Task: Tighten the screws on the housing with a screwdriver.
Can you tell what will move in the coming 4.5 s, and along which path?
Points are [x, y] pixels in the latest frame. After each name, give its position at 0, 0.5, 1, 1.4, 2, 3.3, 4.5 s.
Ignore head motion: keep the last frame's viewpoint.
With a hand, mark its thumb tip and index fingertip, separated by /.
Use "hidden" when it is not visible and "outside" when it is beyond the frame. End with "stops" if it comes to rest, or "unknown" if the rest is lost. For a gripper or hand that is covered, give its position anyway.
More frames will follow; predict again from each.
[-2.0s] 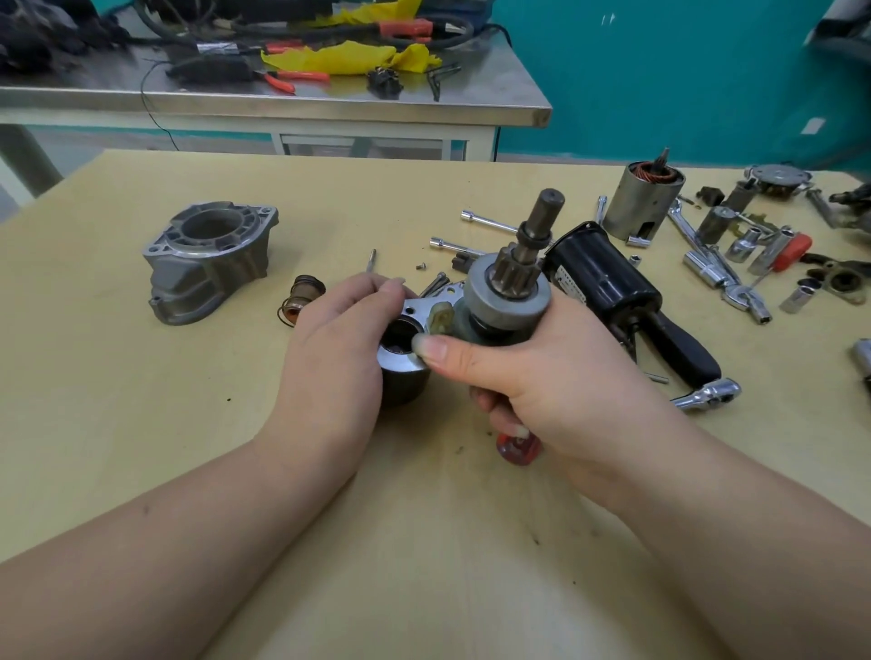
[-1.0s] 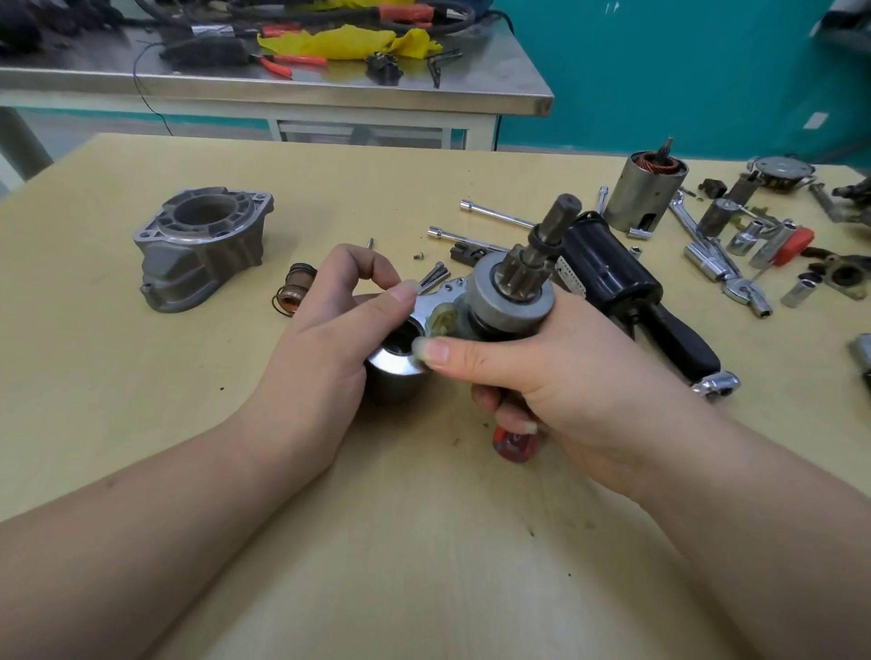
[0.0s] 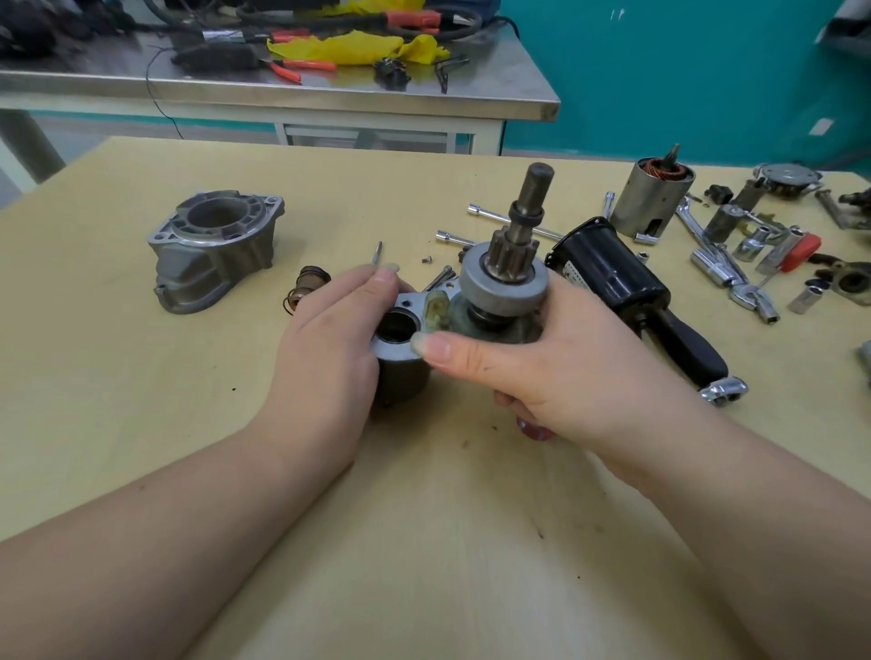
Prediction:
starter housing assembly with pinion shaft and solenoid: [456, 313] [447, 306] [450, 306] [443, 307] [444, 324] [423, 323] [447, 319]
stubby red-handled screwdriver: [533, 429] [535, 414] [547, 244] [513, 196] [453, 245] [451, 244] [434, 266]
left hand: [387, 274]/[414, 319] [381, 249]/[387, 302] [384, 257]/[392, 306] [380, 260]/[378, 312] stops
right hand: [418, 348]/[450, 302] [574, 406]/[494, 403] [556, 280]/[531, 219] [506, 214]/[528, 175] [458, 263]/[483, 186] [447, 259]/[472, 191] [458, 223]/[460, 163]

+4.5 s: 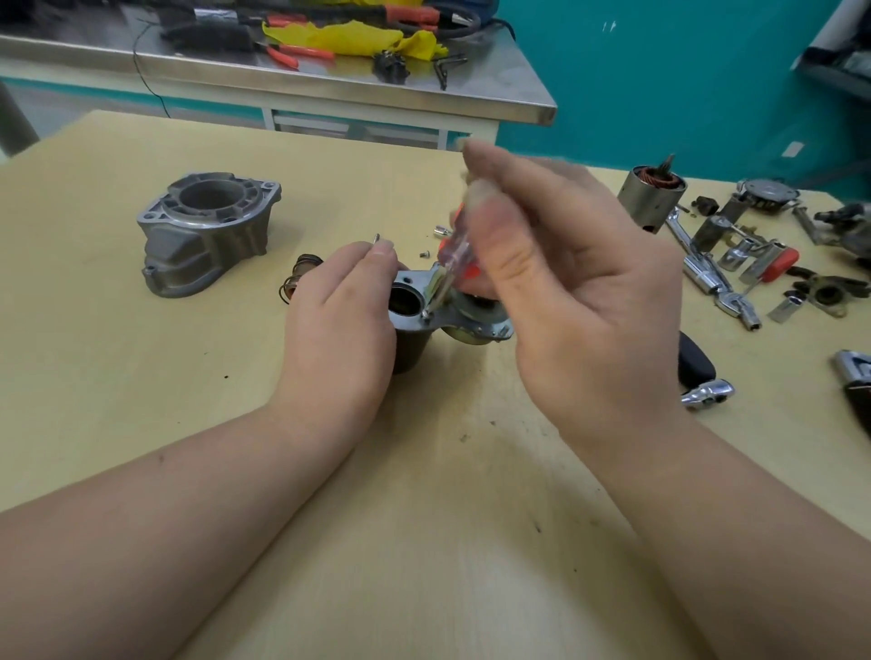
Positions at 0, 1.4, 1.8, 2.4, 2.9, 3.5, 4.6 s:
stubby red-handled screwdriver: [460, 252] [480, 223] [469, 242] [499, 224] [481, 240] [494, 224] [497, 227]
right hand: [476, 213]/[477, 154] [456, 224]/[474, 171] [487, 213]/[481, 167] [461, 223]/[483, 167] [501, 211]/[487, 161] [453, 231]/[477, 168] [466, 228]/[477, 171]

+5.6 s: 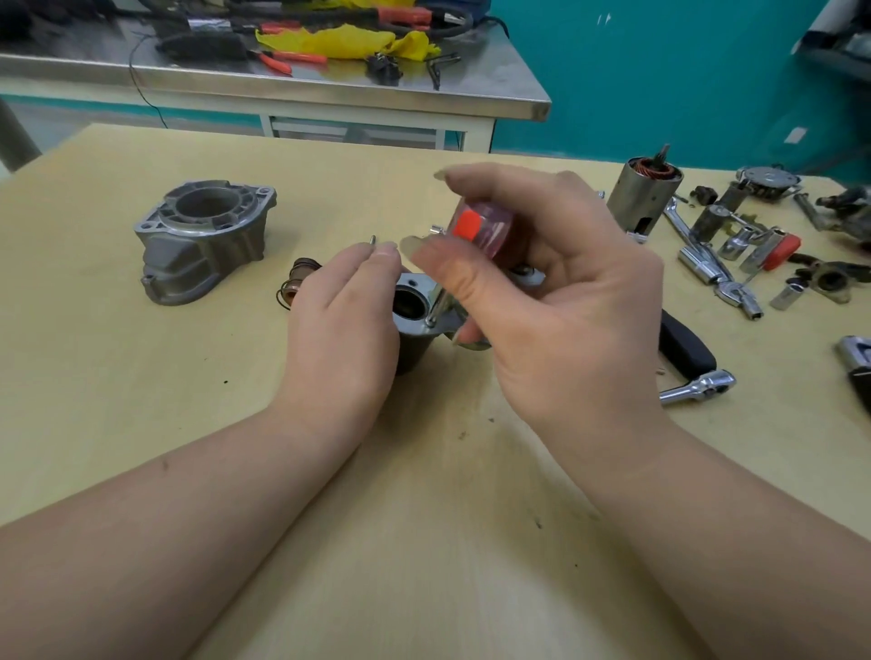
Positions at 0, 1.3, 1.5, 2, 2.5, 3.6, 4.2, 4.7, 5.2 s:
starter housing assembly with pinion shaft and solenoid: [446, 318] [450, 319] [450, 324] [440, 385] [444, 383] [443, 376] [444, 378] [437, 374] [433, 379]
stubby red-handled screwdriver: [475, 231] [467, 223] [476, 220] [545, 239] [498, 330] stops
small metal screw: [430, 323] [424, 321] [424, 323] [389, 379] [396, 380] [402, 356] [402, 355] [397, 354] [390, 361]
small metal screw: [420, 254] [420, 254] [420, 254] [420, 254] [420, 254] [445, 305] [428, 313] [434, 325] [621, 495]
left hand: [388, 254]/[383, 300] [378, 250]/[373, 305] [381, 254]/[369, 307] [422, 270]/[416, 330] [418, 261]/[420, 329] [407, 208]/[443, 303] [399, 214]/[431, 303] [396, 212]/[427, 303] [398, 216]/[424, 310]
right hand: [429, 237]/[459, 170] [464, 235]/[446, 170] [464, 230]/[456, 184] [508, 243]/[514, 215] [412, 216]/[421, 222] [456, 311]/[450, 305] [430, 322]/[430, 300] [445, 312]/[447, 310] [493, 273]/[484, 281]

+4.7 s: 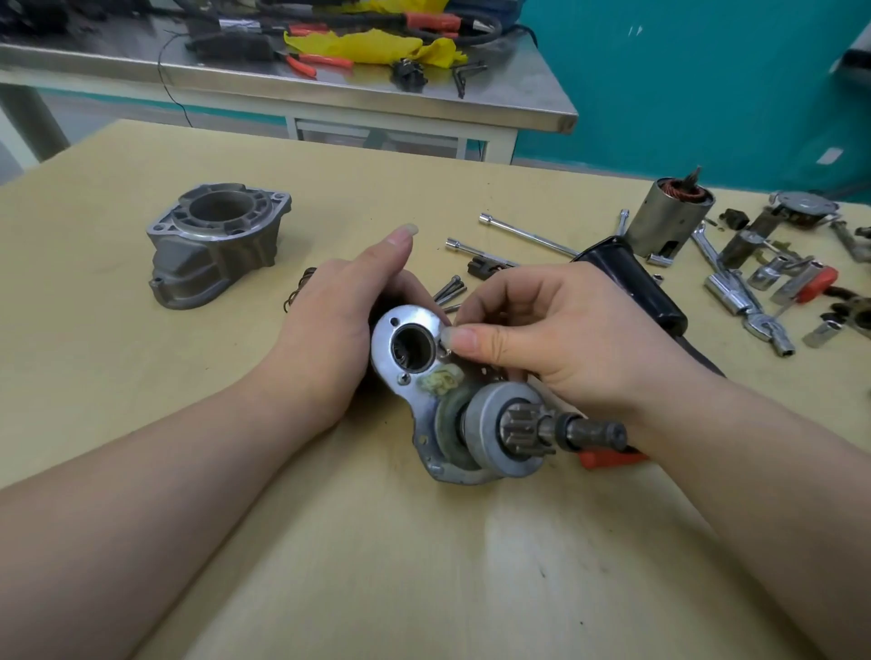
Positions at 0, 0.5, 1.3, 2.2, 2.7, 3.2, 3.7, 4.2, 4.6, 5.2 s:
starter housing assembly with pinion shaft and solenoid: [444, 401] [439, 407] [408, 392] [417, 396] [429, 402] stops
small metal screw: [403, 378] [394, 384] [366, 366] [373, 371] [380, 384] stops
small metal screw: [444, 348] [635, 549] [635, 549] [551, 458] [450, 286] [425, 344] [427, 335] [429, 326] [430, 319] [416, 341]
left hand: [410, 230]/[438, 324] [411, 234]/[434, 332] [406, 233]/[415, 325] [403, 235]/[423, 326] [383, 222]/[425, 322] [388, 215]/[425, 325] [387, 224]/[419, 329] [387, 226]/[421, 326] [385, 224]/[424, 326] [391, 231]/[422, 334]
right hand: [455, 341]/[458, 335] [509, 297]/[499, 305] [621, 85]/[620, 130] [562, 459]/[556, 459] [463, 279]/[454, 279] [430, 355]/[436, 339] [409, 352]/[430, 321] [423, 339]/[436, 335] [438, 332]/[441, 319] [420, 358]/[421, 334]

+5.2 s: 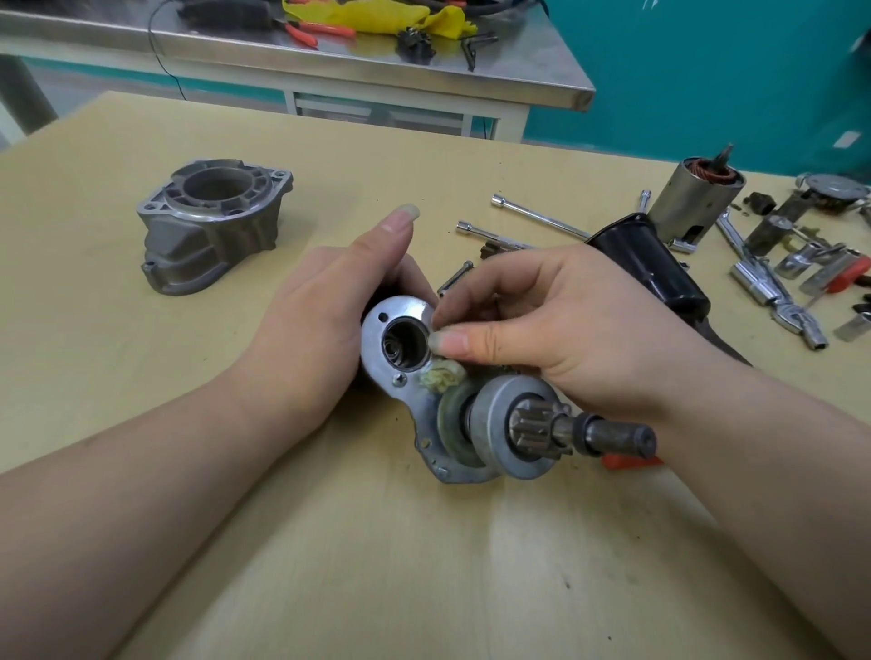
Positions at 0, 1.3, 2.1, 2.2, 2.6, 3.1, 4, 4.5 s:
starter housing assembly with pinion shaft and solenoid: [446, 399] [440, 394] [457, 399] [455, 399] [445, 409] [462, 404] [434, 398] [413, 395]
small metal screw: [399, 380] [387, 376] [398, 381] [398, 383] [394, 392] [414, 388] [393, 348] [374, 349]
left hand: [405, 210]/[436, 325] [355, 188]/[420, 305] [398, 180]/[421, 311] [393, 188]/[421, 318] [405, 204]/[424, 330] [373, 200]/[444, 312] [377, 182]/[433, 301] [366, 182]/[427, 305]
right hand: [436, 352]/[437, 325] [418, 328]/[436, 352] [442, 330]/[438, 351] [441, 336]/[443, 354] [435, 352]/[439, 358] [459, 341]/[448, 352] [420, 311]/[460, 371] [464, 326]/[501, 354]

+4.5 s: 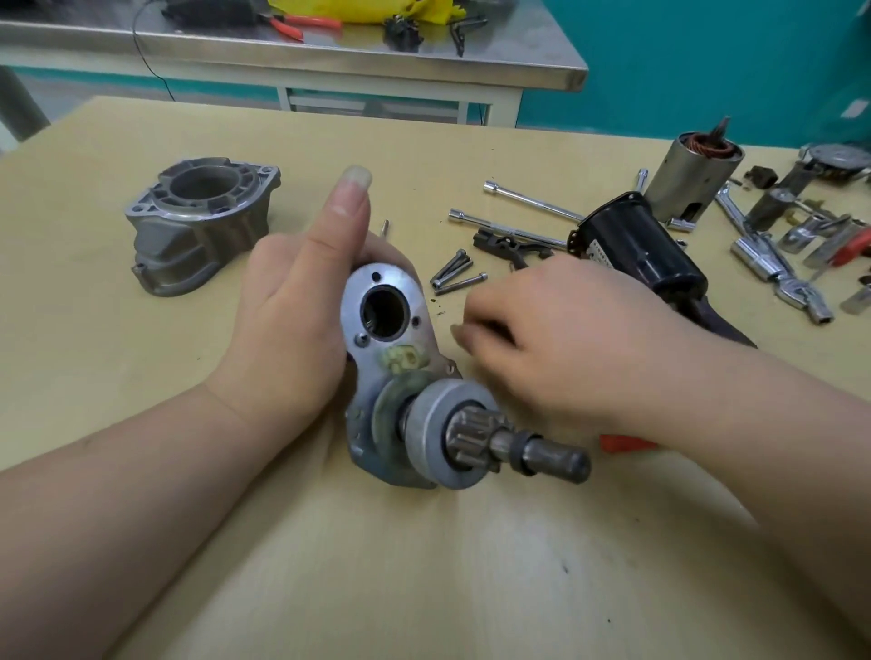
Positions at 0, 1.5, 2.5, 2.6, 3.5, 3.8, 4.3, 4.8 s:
starter housing assembly with pinion shaft and solenoid: [403, 385] [435, 343] [443, 337] [438, 334] [393, 384] [403, 383] [413, 381] [414, 381]
small metal screw: [362, 340] [391, 332] [397, 328] [393, 327] [342, 355] [351, 357] [362, 352] [363, 352]
small metal screw: hidden hidden hidden hidden [483, 324] [464, 332] [453, 288] [444, 288]
left hand: [342, 170]/[414, 294] [441, 333]/[425, 223] [422, 368]/[419, 287] [420, 364]/[415, 277] [383, 260]/[396, 312] [389, 257]/[398, 316] [408, 238]/[414, 313] [390, 229]/[423, 313]
right hand: [454, 314]/[494, 341] [471, 378]/[448, 262] [450, 323]/[419, 303] [447, 317]/[424, 291] [652, 195]/[467, 302] [454, 325]/[462, 318] [452, 304]/[475, 299] [465, 297]/[445, 289]

